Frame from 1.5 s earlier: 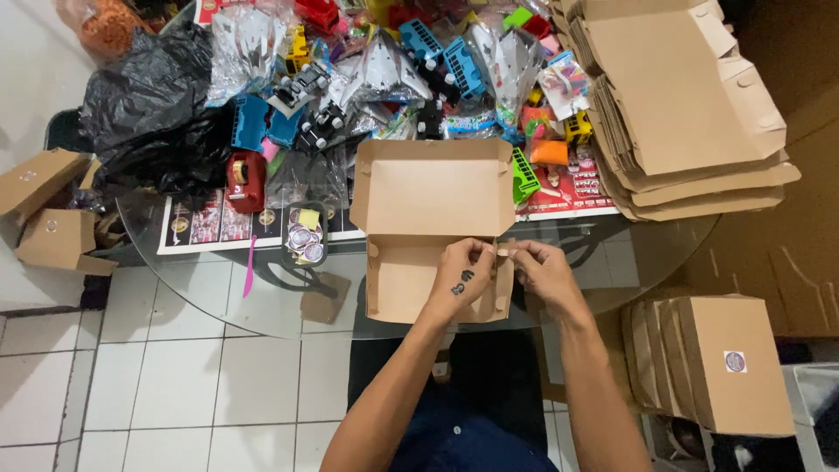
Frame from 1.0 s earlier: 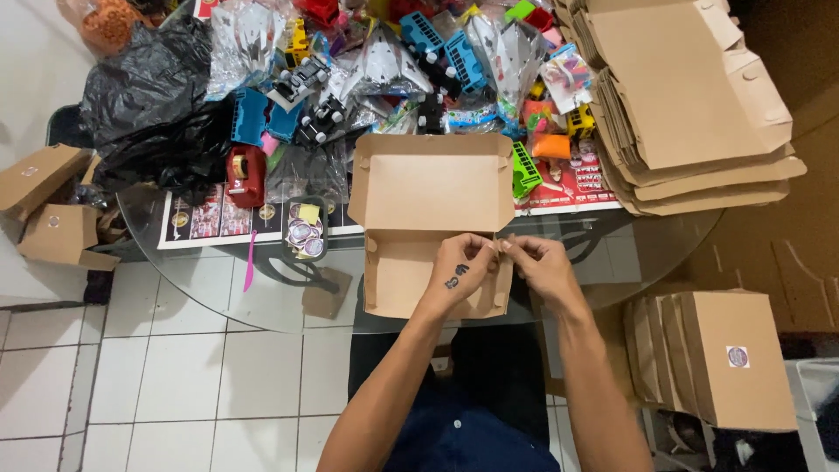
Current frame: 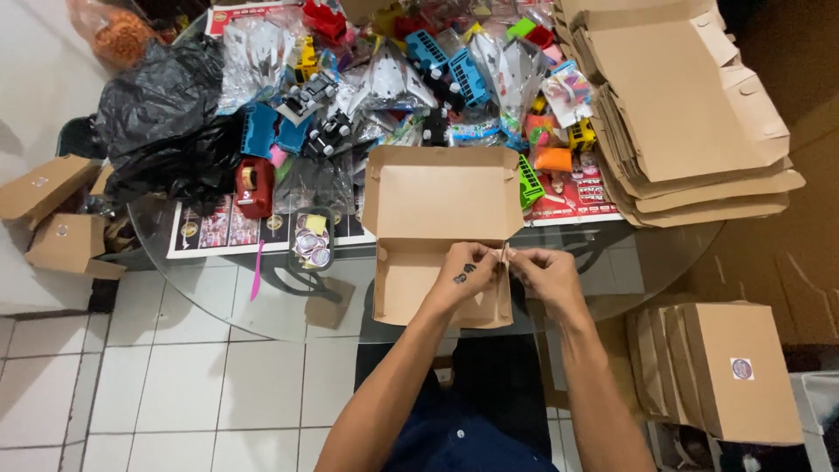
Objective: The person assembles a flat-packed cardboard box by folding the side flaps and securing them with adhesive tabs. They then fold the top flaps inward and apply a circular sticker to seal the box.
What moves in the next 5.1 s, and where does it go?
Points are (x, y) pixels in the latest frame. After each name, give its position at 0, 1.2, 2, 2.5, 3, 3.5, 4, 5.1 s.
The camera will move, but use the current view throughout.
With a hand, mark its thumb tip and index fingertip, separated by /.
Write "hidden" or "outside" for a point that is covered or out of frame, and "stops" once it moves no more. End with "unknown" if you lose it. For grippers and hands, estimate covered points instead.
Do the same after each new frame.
brown cardboard clamshell box: (442, 237) (460, 244) (470, 248) (467, 248) (469, 257) (465, 267) (472, 265) (474, 264)
left hand: (498, 256)/(500, 261) (397, 238)/(378, 229) (395, 238)/(401, 233) (394, 232)/(403, 232) (393, 235)/(402, 248) (389, 242)/(391, 231) stops
right hand: (507, 255)/(509, 258) (519, 254)/(517, 263) (530, 254)/(532, 260) (521, 243)/(523, 266) (533, 260)/(540, 276) (416, 289)/(424, 286) (410, 248)/(423, 266) (409, 248)/(414, 253)

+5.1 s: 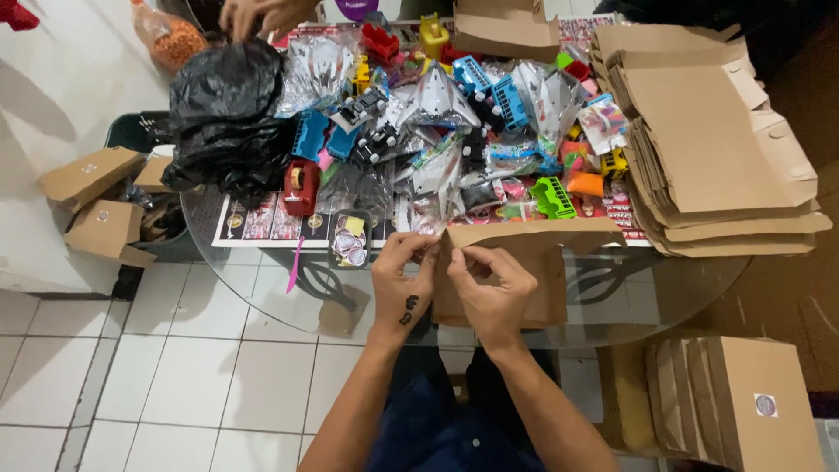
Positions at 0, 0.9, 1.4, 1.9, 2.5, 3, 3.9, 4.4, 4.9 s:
brown cardboard clamshell box: (514, 269) (514, 268) (516, 269) (521, 268) (526, 279) (522, 265) (523, 251) (521, 268) (519, 274)
left hand: (436, 241)/(438, 237) (441, 245)/(441, 240) (440, 247)/(444, 240) (448, 255)/(452, 246) (446, 257)/(450, 250) (450, 254)/(447, 249) (437, 248)/(447, 241) (442, 243)/(437, 213) (458, 250)/(456, 214)
right hand: (453, 249)/(458, 254) (461, 248)/(460, 257) (452, 251)/(452, 252) (461, 259)/(465, 260) (462, 257)/(458, 260) (459, 255)/(455, 254) (437, 242)/(450, 255) (440, 243)/(448, 262) (445, 249)/(446, 275)

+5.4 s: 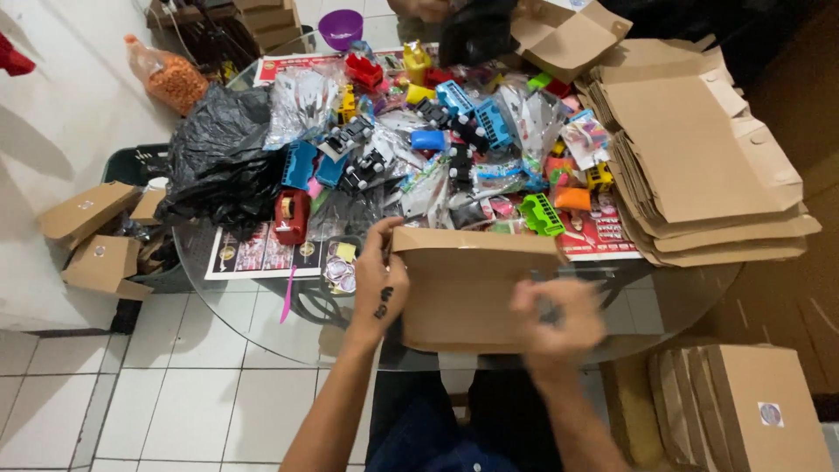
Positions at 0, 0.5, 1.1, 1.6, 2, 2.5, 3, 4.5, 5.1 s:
brown cardboard clamshell box: (475, 288) (471, 291) (458, 292) (458, 292) (455, 290) (454, 293) (454, 293) (463, 289) (471, 305)
left hand: (389, 254)/(402, 217) (442, 284)/(444, 268) (537, 264)/(517, 289) (544, 262)/(541, 266) (535, 265)/(535, 267) (537, 265)/(535, 269) (539, 265)/(535, 270) (536, 268)/(534, 256) (536, 258)/(544, 257)
right hand: (529, 281)/(529, 289) (542, 262)/(541, 263) (559, 259)/(557, 247) (552, 258)/(543, 252) (545, 259)/(540, 256) (543, 258)/(541, 253) (539, 261)/(538, 260) (542, 271)/(548, 265) (556, 261)/(554, 257)

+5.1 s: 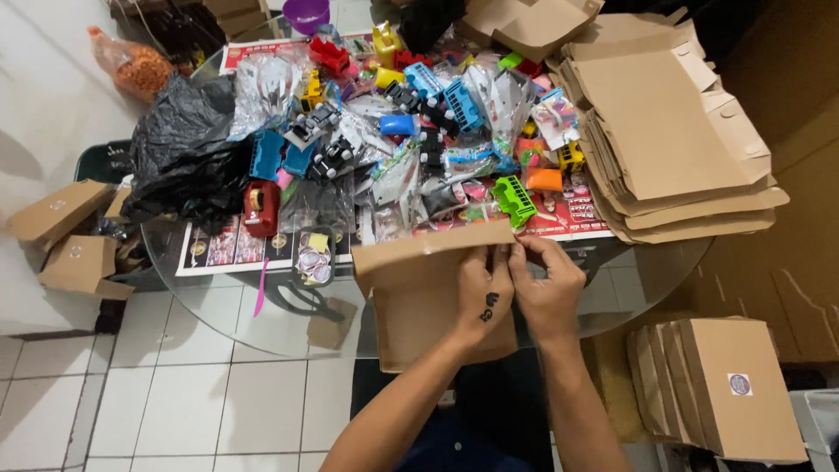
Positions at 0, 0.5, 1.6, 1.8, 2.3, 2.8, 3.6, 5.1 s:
brown cardboard clamshell box: (438, 291) (450, 290) (474, 303) (472, 298) (462, 295) (453, 298) (453, 298) (443, 246)
left hand: (501, 242)/(509, 240) (486, 262)/(483, 249) (409, 269)/(415, 241) (399, 263)/(401, 241) (382, 254)/(388, 220) (381, 261)/(398, 260) (373, 259)/(368, 240) (379, 289)/(378, 280)
right hand: (518, 243)/(517, 240) (538, 251)/(541, 251) (555, 241)/(552, 230) (548, 236)/(549, 225) (544, 240)/(540, 230) (535, 245)/(516, 239) (525, 245)/(546, 212) (529, 261)/(515, 262)

